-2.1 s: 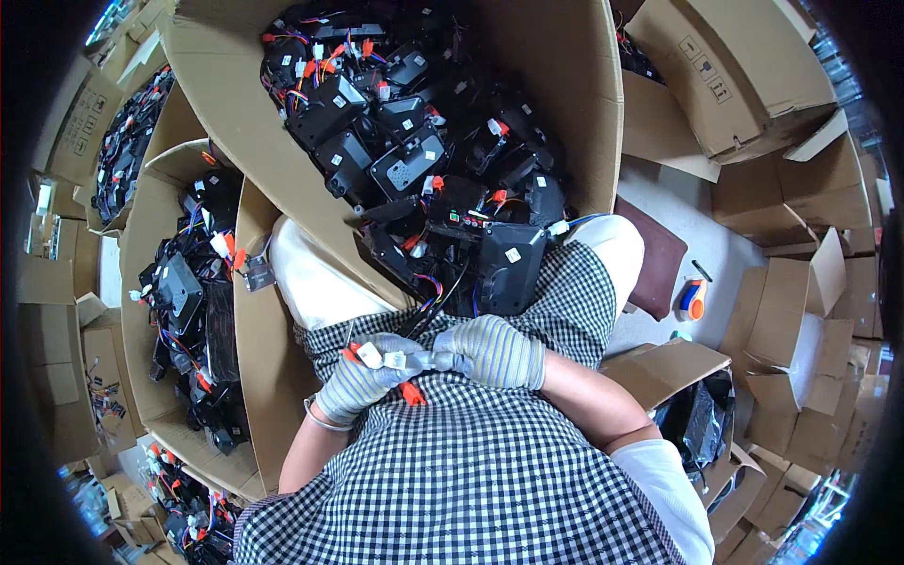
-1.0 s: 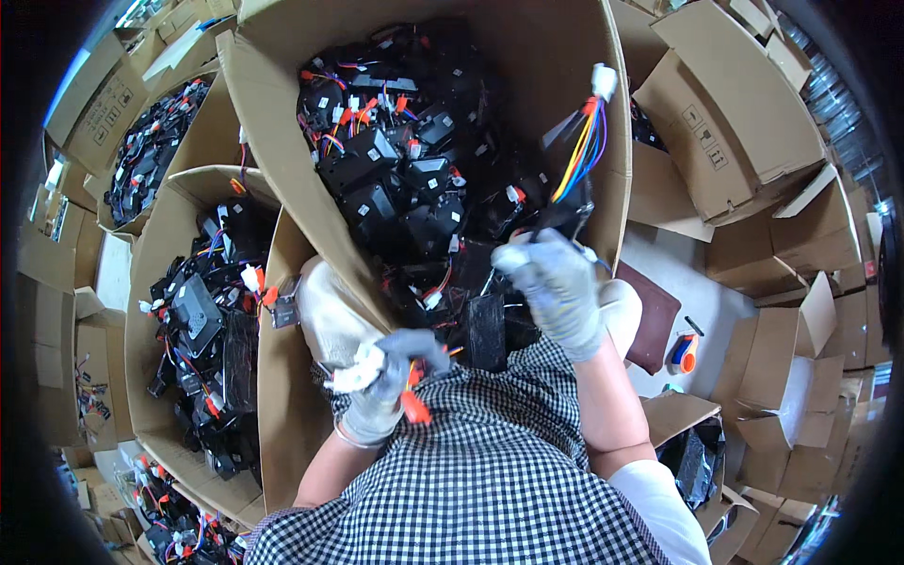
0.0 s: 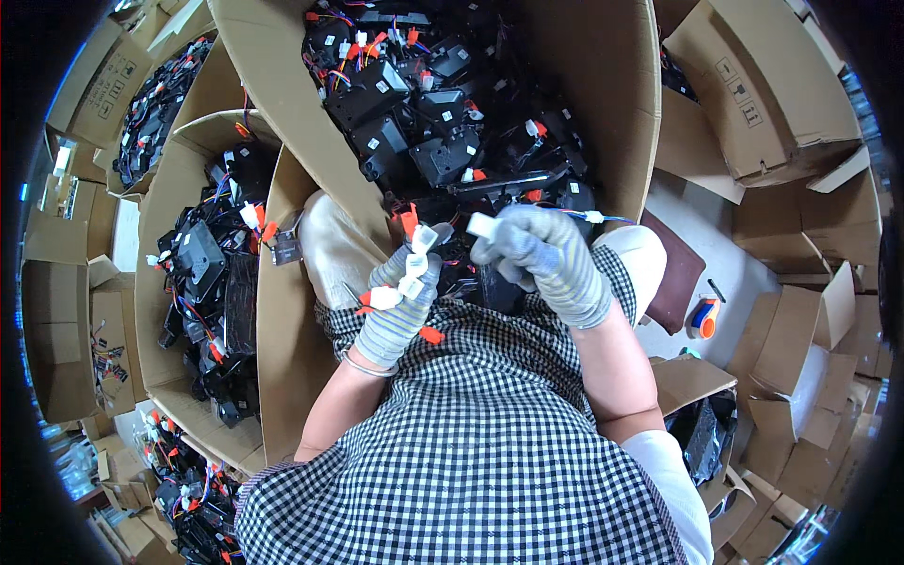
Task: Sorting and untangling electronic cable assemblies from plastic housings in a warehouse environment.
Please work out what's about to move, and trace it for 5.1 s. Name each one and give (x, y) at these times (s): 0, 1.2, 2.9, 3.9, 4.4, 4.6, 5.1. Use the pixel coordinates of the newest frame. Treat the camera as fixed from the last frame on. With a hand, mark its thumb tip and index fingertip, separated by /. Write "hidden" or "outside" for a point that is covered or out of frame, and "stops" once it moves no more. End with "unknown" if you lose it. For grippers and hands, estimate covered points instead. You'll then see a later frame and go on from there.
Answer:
white test plug with cable: (483, 226) (475, 313) (685, 260) (615, 244) (556, 246) (535, 234) (517, 261)
bunch of black wired display units: (424, 275) (466, 298) (401, 228) (230, 179) (222, 165) (222, 165) hidden
left hand: (402, 252)/(432, 236) (430, 312)/(450, 306) (280, 184)/(354, 174) (207, 198)/(205, 170) (451, 170)/(449, 144) (393, 44)/(370, 52) (378, 67)/(360, 69)
right hand: (509, 224)/(489, 253) (493, 313)/(487, 330) (683, 268)/(678, 258) (637, 260)/(607, 203) (565, 255)/(554, 227) (545, 241)/(538, 222) (524, 265)/(514, 255)

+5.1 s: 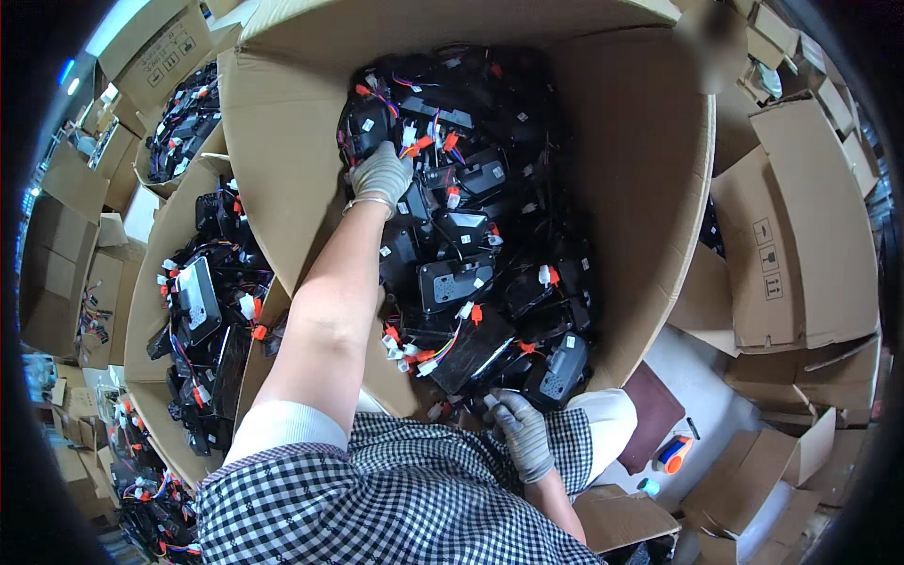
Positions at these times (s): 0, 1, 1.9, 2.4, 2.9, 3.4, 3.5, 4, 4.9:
white test plug with cable: (492, 403) (490, 458) (428, 489) (427, 473) (495, 397) (494, 465) (500, 446) (485, 440) (450, 464)
bunch of black wired display units: (395, 153) (429, 420) (399, 414) (396, 411) (387, 408) (402, 429) (434, 445) (441, 448) (440, 431)
left hand: (408, 160)/(390, 155) (432, 470)/(457, 427) (422, 494)/(429, 472) (420, 488)/(427, 463) (411, 466)/(413, 445) (408, 491)/(428, 479) (431, 496)/(460, 499) (443, 490)/(455, 471) (435, 472)/(448, 450)
right hand: (497, 409)/(491, 395) (500, 469)/(500, 436) (441, 495)/(424, 458) (434, 475)/(434, 455) (487, 413)/(481, 414) (508, 476)/(483, 472) (519, 468)/(487, 465) (490, 456)/(473, 449) (465, 466)/(445, 481)

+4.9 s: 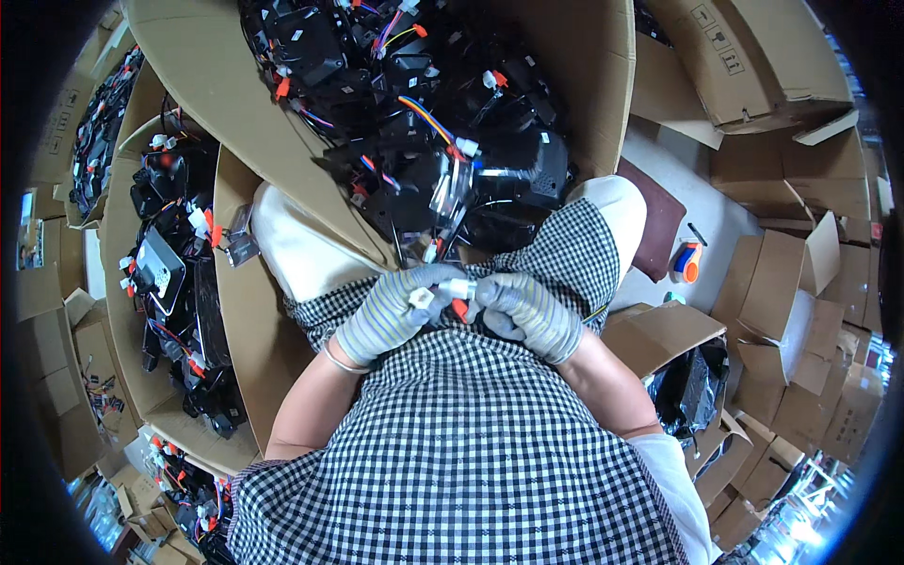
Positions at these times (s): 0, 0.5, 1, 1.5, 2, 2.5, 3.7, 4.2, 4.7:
white test plug with cable: (468, 290) (449, 284) (457, 141) (485, 274) (473, 216) (448, 266) (483, 38) (547, 124) (537, 146)
bunch of black wired display units: (441, 254) (445, 249) (445, 249) (474, 236) (422, 217) (435, 241) (476, 244) (417, 92) (189, 173)
left hand: (454, 303)/(459, 277) (444, 295)/(447, 289) (425, 298)/(436, 268) (466, 292)/(493, 236) (398, 251)/(402, 212) (416, 275)/(422, 255) (428, 274)/(437, 273) (267, 67)/(266, 32) unknown
right hand: (484, 282)/(471, 315) (469, 274)/(460, 294) (456, 141)/(454, 153) (495, 287)/(481, 281) (484, 222)/(476, 237) (471, 262)/(470, 247) (493, 40)/(481, 54) (554, 136)/(559, 133) (525, 174)/(521, 168)

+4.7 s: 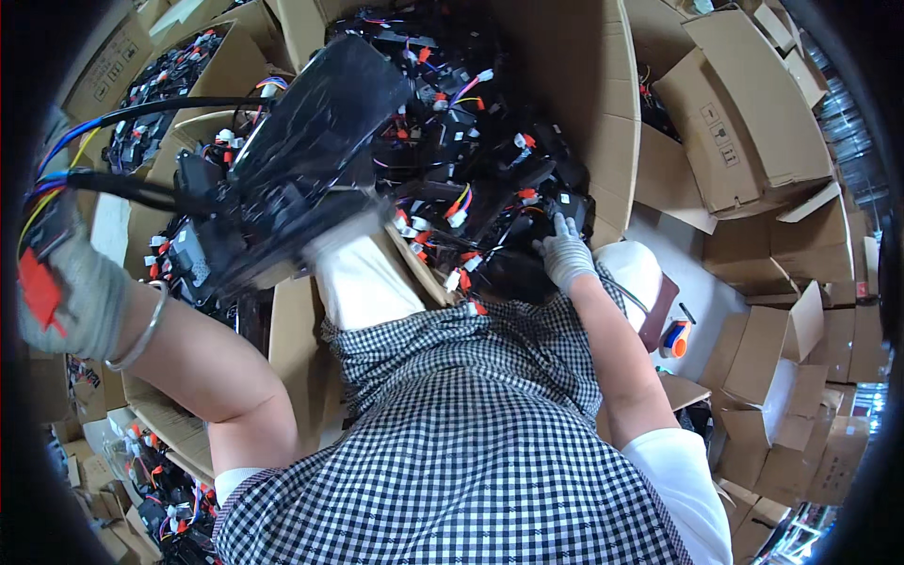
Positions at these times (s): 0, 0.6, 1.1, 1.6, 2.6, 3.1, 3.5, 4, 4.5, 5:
white test plug with cable: (559, 226) (536, 269) (716, 262) (791, 332) (708, 284) (531, 311) (482, 349) (534, 282) (484, 98) (483, 312)
bunch of black wired display units: (247, 177) (175, 309) (161, 290) (174, 302) stops
black display unit with wires: (332, 120) (307, 254) (365, 292) (365, 292) hidden hidden hidden hidden hidden hidden
bunch of black wired display units: hidden hidden hidden (415, 213) (534, 202) (486, 314) (489, 322) (474, 310) (468, 308) (467, 296)
right hand: (547, 250)/(543, 244) (544, 276)/(548, 270) (709, 274)/(709, 274) (785, 343)/(796, 324) (713, 294)/(688, 280) (560, 310)/(540, 338) (486, 347)/(478, 364) (562, 299)/(554, 291) (479, 102)/(470, 110) (462, 342)/(452, 328)

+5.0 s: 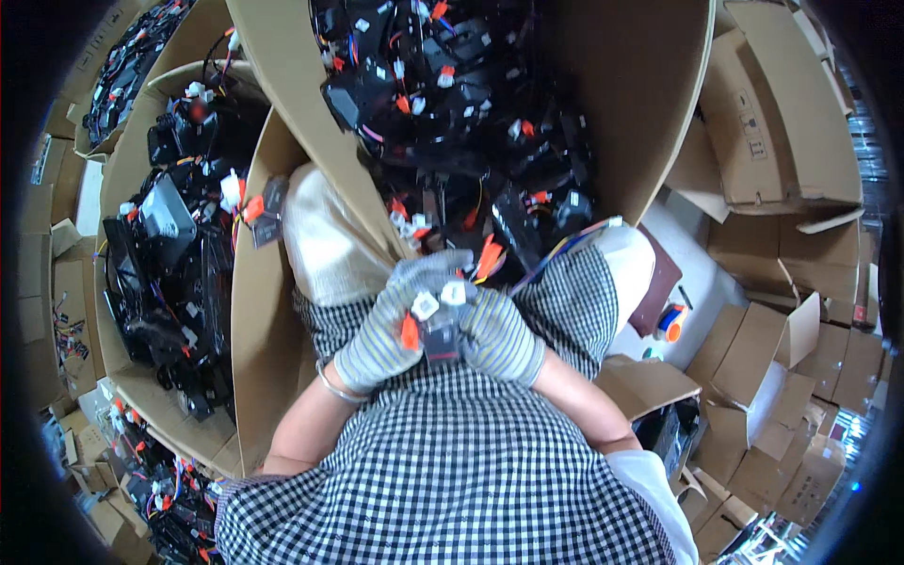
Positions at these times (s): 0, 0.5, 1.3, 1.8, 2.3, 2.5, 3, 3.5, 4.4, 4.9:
white test plug with cable: (470, 294) (472, 313) (450, 321) (429, 115) (475, 268) (485, 268) (485, 278) (498, 256) (503, 241) (475, 287)
bunch of black wired display units: (452, 275) (445, 298) (442, 283) (427, 293) (440, 245) (437, 236) (443, 247) (447, 245) (457, 256) (458, 277)
left hand: (454, 313)/(461, 276) (446, 335)/(454, 307) (447, 348)/(451, 329) (438, 327)/(448, 304) (440, 262)/(444, 231) (417, 230)/(430, 212) (449, 261)/(460, 225) (444, 253)/(440, 214) (445, 258)/(454, 239) (460, 308)/(465, 278)
right hand: (444, 326)/(434, 310) (485, 324)/(480, 328) (459, 326)/(456, 331) (405, 146)/(411, 140) (484, 276)/(479, 268) (494, 277)/(492, 272) (494, 284)/(495, 281) (493, 276)/(484, 269) (512, 240)/(498, 260) (488, 293)/(481, 309)

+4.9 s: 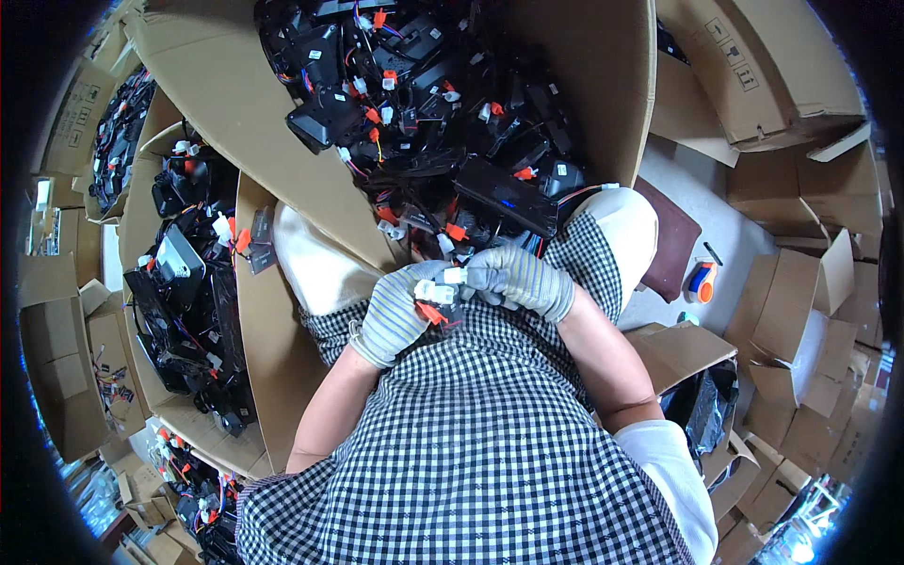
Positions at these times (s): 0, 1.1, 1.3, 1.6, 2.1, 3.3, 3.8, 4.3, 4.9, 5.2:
white test plug with cable: (456, 275) (405, 205) (444, 214) (466, 234) (477, 277) (446, 282) (701, 226) (595, 196) (430, 218) (479, 186)
bunch of black wired display units: (442, 268) (436, 287) (435, 287) (466, 283) (454, 276) (433, 278) (323, 266) (123, 303) (156, 326) (156, 326)
black display unit with wires: hidden hidden hidden hidden hidden hidden hidden (446, 227) (451, 204) (468, 186)
left hand: (448, 298)/(450, 268) (449, 330)/(448, 300) (437, 320)/(429, 283) (477, 282)/(479, 228) (462, 306)/(458, 268) (441, 319)/(440, 291) (210, 299)/(117, 326) unknown
right hand: (467, 279)/(468, 296) (410, 209)/(414, 223) (452, 224)/(451, 239) (490, 251)/(469, 257) (490, 284)/(491, 281) (460, 294)/(451, 297) (702, 235)/(673, 221) (601, 206)/(576, 207) (440, 247)/(441, 236) (469, 188)/(470, 195)

